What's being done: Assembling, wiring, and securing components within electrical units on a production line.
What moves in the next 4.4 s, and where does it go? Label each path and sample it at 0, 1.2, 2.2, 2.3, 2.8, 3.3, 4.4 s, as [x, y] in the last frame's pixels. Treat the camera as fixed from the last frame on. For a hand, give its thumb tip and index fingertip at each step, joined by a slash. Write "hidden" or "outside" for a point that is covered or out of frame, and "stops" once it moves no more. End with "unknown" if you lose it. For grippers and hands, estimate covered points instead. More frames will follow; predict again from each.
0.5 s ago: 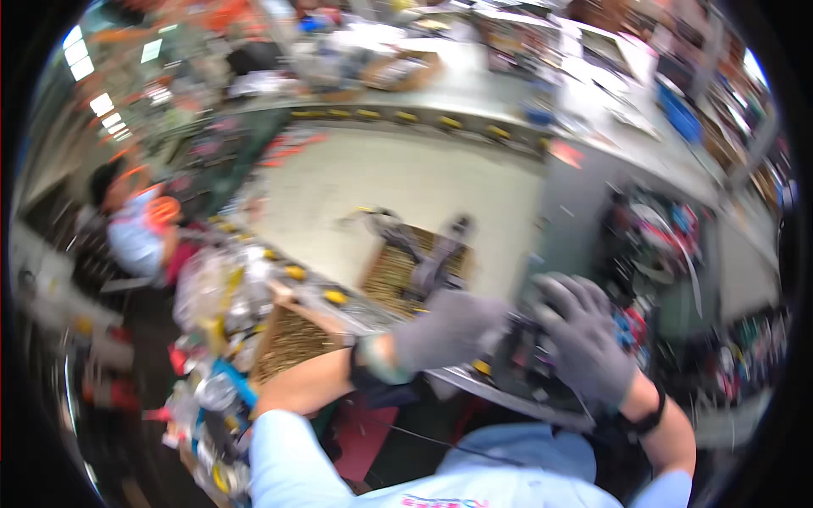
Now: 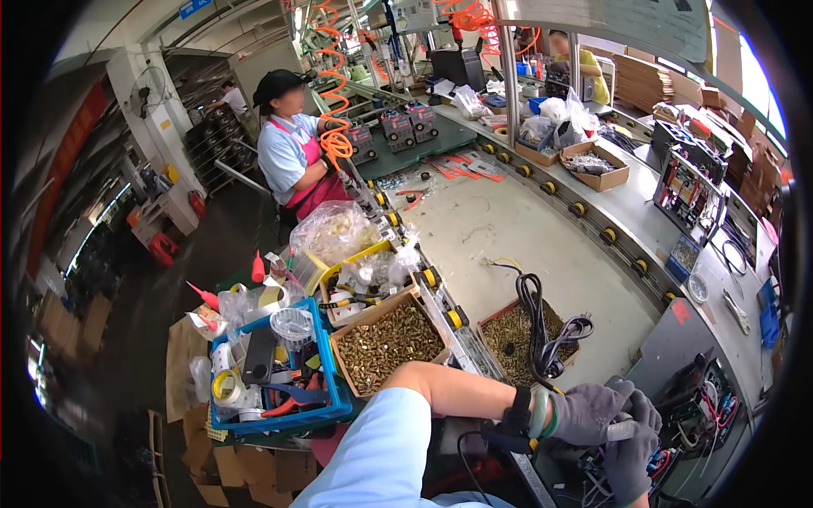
small white-handled tool: [620, 431] [582, 406] [581, 400] [588, 410] [596, 416] [599, 415] [634, 425]
yellow wire: hidden [626, 433] [642, 427] [639, 431] [647, 429] [651, 421] hidden
left hand: [634, 428]/[615, 399] [582, 407]/[588, 400] [591, 408]/[587, 408] [588, 413]/[596, 408] [590, 422]/[590, 404] [593, 419]/[593, 407] [639, 420]/[641, 414]
right hand: [607, 432]/[619, 410] [639, 455]/[647, 451] [671, 443]/[659, 446] [669, 446]/[661, 447] [677, 441]/[672, 440] [676, 419]/[675, 410] [655, 430]/[658, 415]

